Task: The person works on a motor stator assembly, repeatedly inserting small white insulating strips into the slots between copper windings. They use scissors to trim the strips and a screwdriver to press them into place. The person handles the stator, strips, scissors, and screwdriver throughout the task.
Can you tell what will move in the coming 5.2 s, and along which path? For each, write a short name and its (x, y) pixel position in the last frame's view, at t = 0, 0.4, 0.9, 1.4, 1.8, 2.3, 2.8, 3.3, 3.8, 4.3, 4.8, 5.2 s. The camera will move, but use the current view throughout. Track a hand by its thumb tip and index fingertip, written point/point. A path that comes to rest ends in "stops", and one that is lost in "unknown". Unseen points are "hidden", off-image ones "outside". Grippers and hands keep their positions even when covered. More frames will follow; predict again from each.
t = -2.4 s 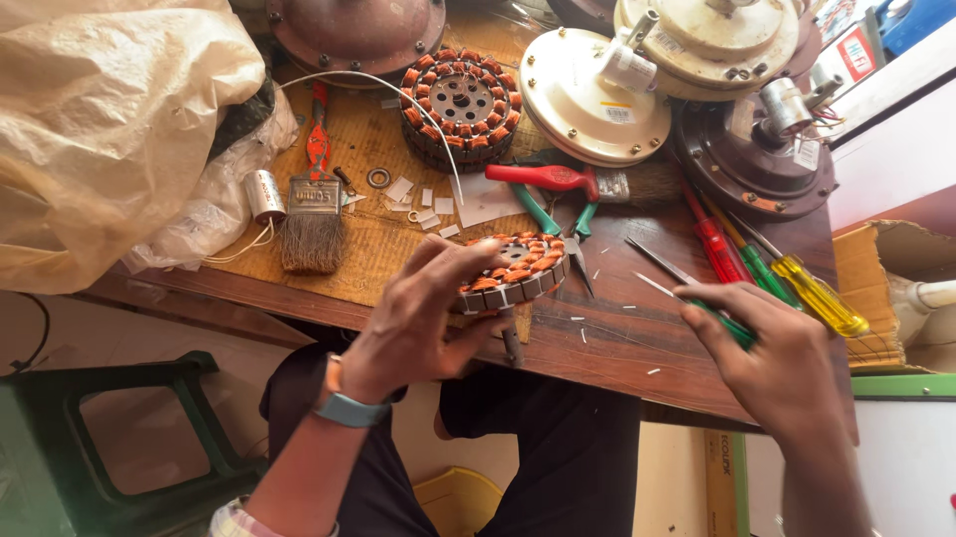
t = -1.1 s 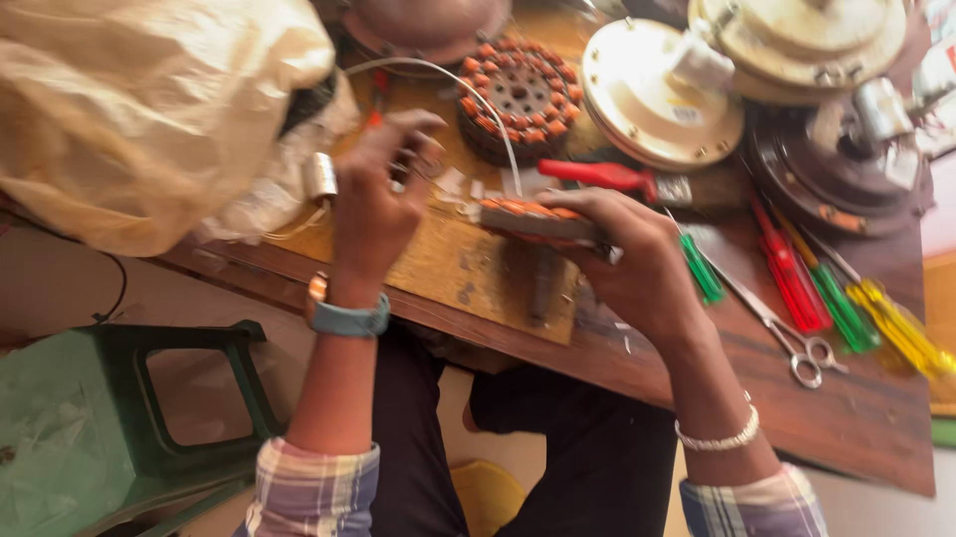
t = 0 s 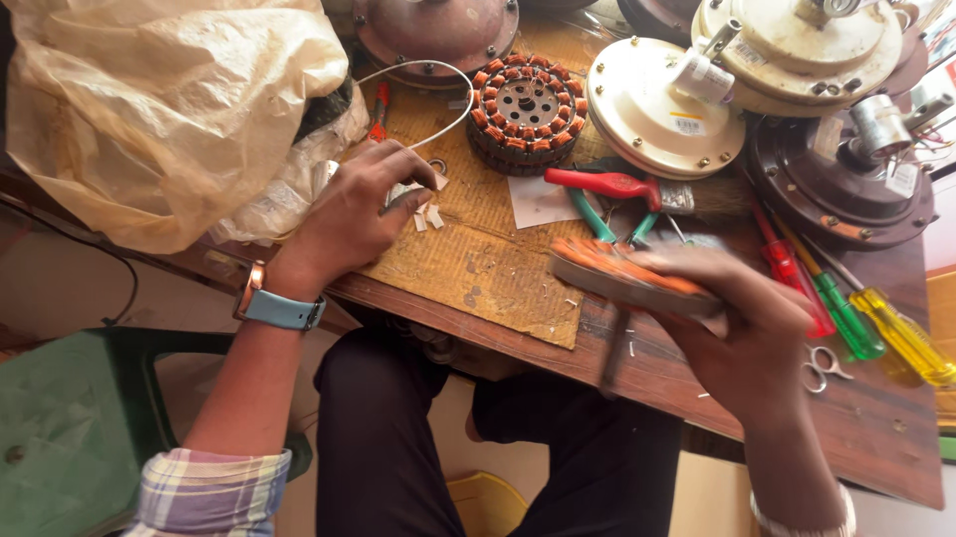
copper-wound stator with shaft: (630, 280) (546, 241) (561, 244) (571, 244) (556, 246) (555, 239) (566, 238) (593, 239) stops
steel scissors: (807, 351) (807, 351) (807, 351) (807, 351) (807, 351) (807, 351) (807, 351) (807, 351) (818, 303) (842, 387) (880, 463) (737, 450)
small white insulating paper piece: hidden hidden (437, 209) (433, 207) (431, 201) (469, 200) (425, 182) (502, 221) (758, 433) (744, 364) (776, 400) (736, 402)
long curved white insulating strip: (465, 78) (465, 77) (511, 114) stops
left hand: (425, 200)/(426, 185) (440, 228)/(445, 206) (435, 209)/(439, 187) (438, 195)/(440, 177) (443, 180)/(453, 166) (473, 201)/(475, 194) (408, 187)/(401, 175) (496, 225)/(498, 222) (738, 410)/(755, 421) (733, 350)/(743, 360) (760, 391)/(768, 395) (723, 392)/(732, 386)
right hand: (641, 302)/(661, 256) (560, 266)/(547, 217) (594, 285)/(601, 224) (696, 286)/(656, 251) (642, 296)/(629, 256) (626, 301)/(623, 250) (628, 307)/(629, 247) (855, 333)/(862, 315) (816, 377)/(850, 347) (845, 491)/(913, 437) (770, 519)/(777, 497) outside/(672, 512)

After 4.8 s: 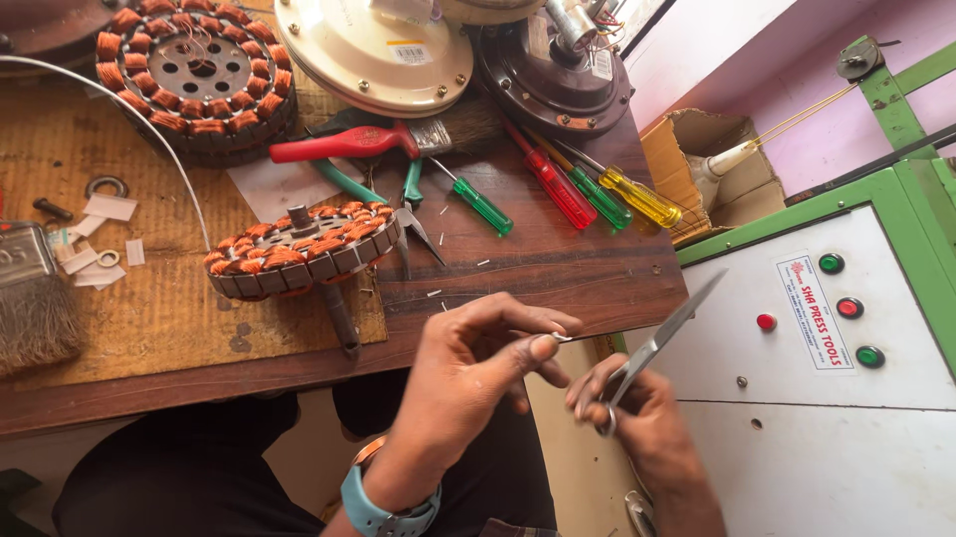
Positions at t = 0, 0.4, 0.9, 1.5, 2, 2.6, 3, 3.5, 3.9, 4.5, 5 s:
copper-wound stator with shaft: (305, 251) (305, 251) (305, 251) (305, 251) (305, 251) (305, 251) (305, 251) (305, 251) (330, 243) (321, 245) (308, 251)
steel scissors: (645, 354) (548, 399) (537, 407) (533, 400) (618, 287) (579, 243) stops
small white insulating paper piece: (560, 337) (531, 353) (516, 355) (500, 356) (497, 328) (541, 339) (534, 347) (533, 325) hidden hidden hidden
left hand: (545, 336)/(554, 333) (517, 350)/(524, 337) (510, 351)/(512, 345) (495, 355)/(498, 352) (489, 350)/(504, 312) (520, 362)/(522, 337) (520, 360)/(519, 345) (337, 339)/(321, 283) (339, 280)/(330, 221) (343, 281)/(330, 219) (322, 296)/(334, 231)
right hand: (592, 416)/(593, 389) (556, 526)/(521, 453) (546, 535)/(504, 452) (525, 527)/(521, 481) (647, 330)/(642, 302) (560, 339)/(563, 275) (537, 365)/(541, 329) (537, 318)/(535, 310) (397, 312)/(404, 317) (393, 322)/(397, 326) (386, 325)/(385, 332)

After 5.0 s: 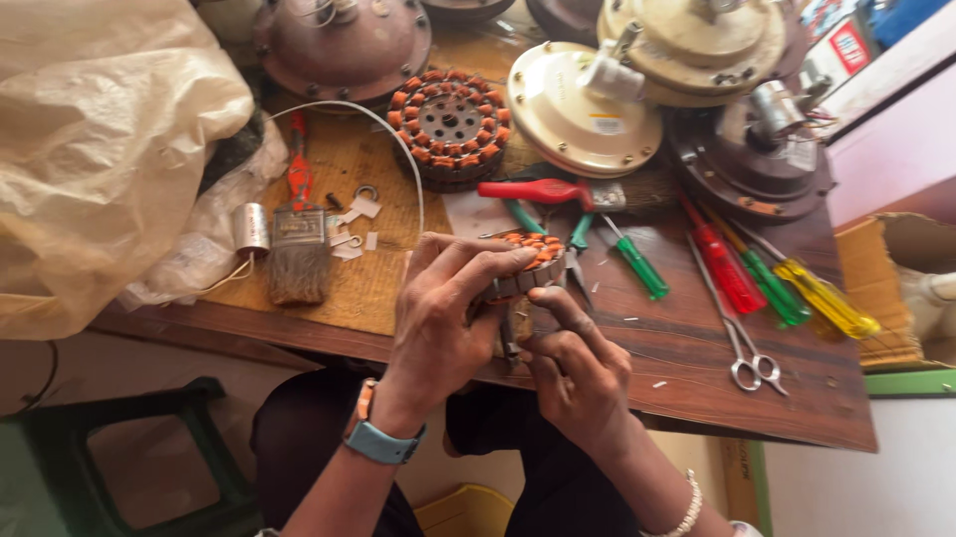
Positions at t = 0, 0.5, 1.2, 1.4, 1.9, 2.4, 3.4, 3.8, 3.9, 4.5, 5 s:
copper-wound stator with shaft: (503, 265) (504, 273) (509, 268) (507, 271) (504, 269) (508, 267) (517, 266) stops
small white insulating paper piece: hidden (541, 328) (538, 299) (538, 302) (531, 297) (535, 299) (538, 293) (533, 297) (533, 295) (536, 302) (528, 300)
left hand: (500, 302)/(530, 255) (507, 298)/(528, 262) (515, 294)/(540, 257) (514, 300)/(542, 260) (514, 293)/(538, 251) (519, 311)/(531, 250) (501, 307)/(537, 241) (512, 311)/(538, 242) (510, 309)/(541, 243) (535, 325)/(529, 252) (529, 304)/(508, 255)
right hand: (536, 341)/(536, 346) (558, 321)/(561, 320) (547, 299)/(545, 301) (547, 300)/(548, 305) (543, 305)/(546, 295) (545, 305)/(547, 297) (550, 308)/(540, 297) (538, 309)/(533, 301) (539, 307)/(533, 297) (532, 314)/(536, 257) (528, 312)/(535, 248)

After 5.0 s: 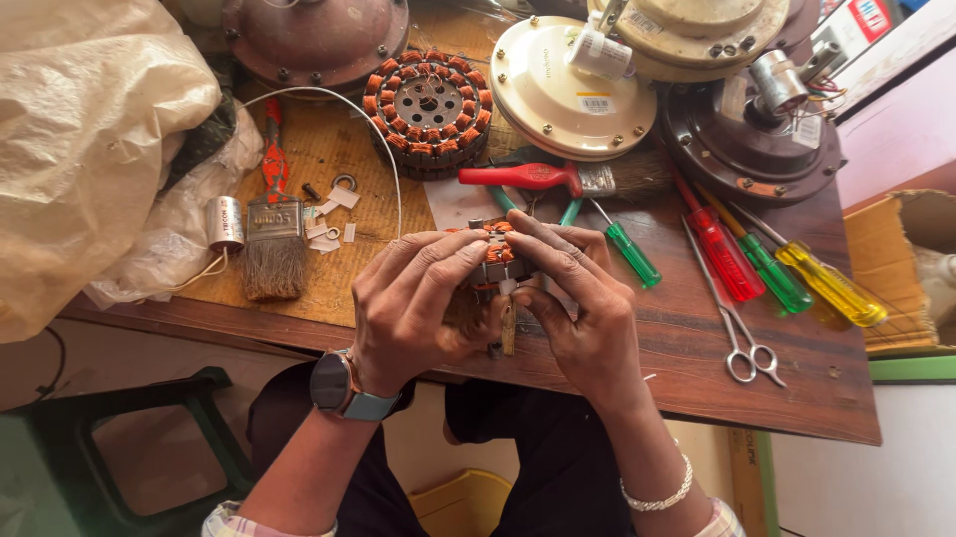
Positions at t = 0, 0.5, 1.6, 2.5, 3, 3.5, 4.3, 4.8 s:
left hand: (506, 291)/(479, 242) (488, 295)/(481, 238) (502, 279)/(495, 228) (507, 287)/(493, 236) (505, 278)/(492, 232) (487, 273)/(492, 226) (489, 285)/(498, 236) (516, 287)/(500, 206)
right hand: (508, 299)/(510, 233) (504, 298)/(514, 235) (513, 286)/(522, 241) (516, 287)/(523, 244) (509, 284)/(526, 241) (497, 311)/(502, 295) (541, 279)/(517, 227) (526, 279)/(529, 219)

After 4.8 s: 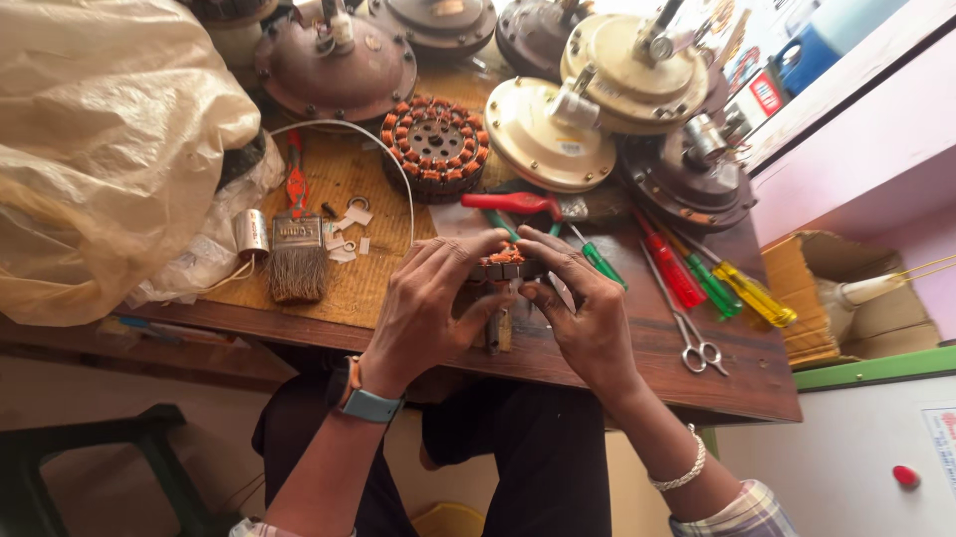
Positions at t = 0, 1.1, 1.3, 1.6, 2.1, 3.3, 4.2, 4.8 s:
small green-handled screwdriver: (597, 260) (597, 260) (597, 260) (613, 265) (639, 275) (614, 308) (594, 327) (593, 315)
left hand: (513, 297)/(503, 225) (511, 281)/(498, 247) (515, 280)/(502, 250) (494, 288)/(490, 249) (500, 302)/(497, 250) (513, 296)/(493, 256) (517, 295)/(512, 252) (520, 297)/(515, 253)
right hand: (519, 292)/(521, 240) (515, 285)/(525, 248) (514, 283)/(526, 250) (549, 283)/(566, 237) (644, 283)/(641, 255) (584, 310)/(665, 253) (558, 322)/(572, 308) (565, 317)/(572, 301)

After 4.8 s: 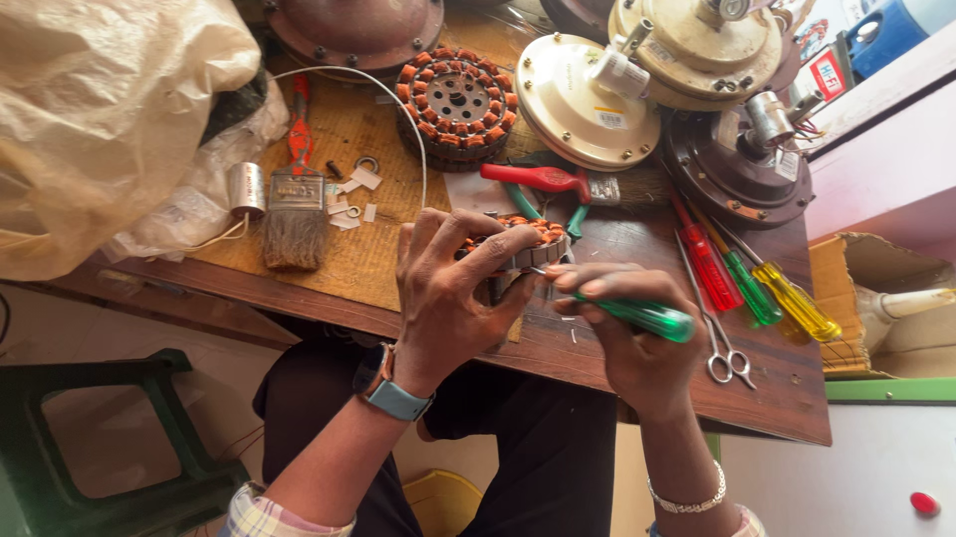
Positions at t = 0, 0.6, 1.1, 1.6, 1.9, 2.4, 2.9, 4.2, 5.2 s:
copper-wound stator with shaft: (506, 249) (509, 245) (516, 253) (510, 238) (501, 245) (502, 249) (507, 243) (512, 246) (490, 229)
small green-handled screwdriver: (620, 307) (629, 312) (669, 312) (669, 316) (646, 310) (634, 303) (599, 330) hidden (640, 227)
left hand: (539, 279)/(539, 230) (538, 276)/(543, 231) (526, 310)/(518, 211) (494, 265)/(524, 209) (505, 280)/(528, 213) (510, 281)/(543, 230) (520, 269)/(548, 222) (521, 279)/(524, 230) (381, 229)/(373, 214)
right hand: (588, 307)/(598, 290) (593, 310)/(606, 294) (646, 325)/(658, 293) (643, 321)/(656, 293) (613, 309)/(630, 284) (597, 303)/(609, 280) (562, 316)/(573, 300) (544, 284)/(528, 209) (659, 252)/(652, 237)

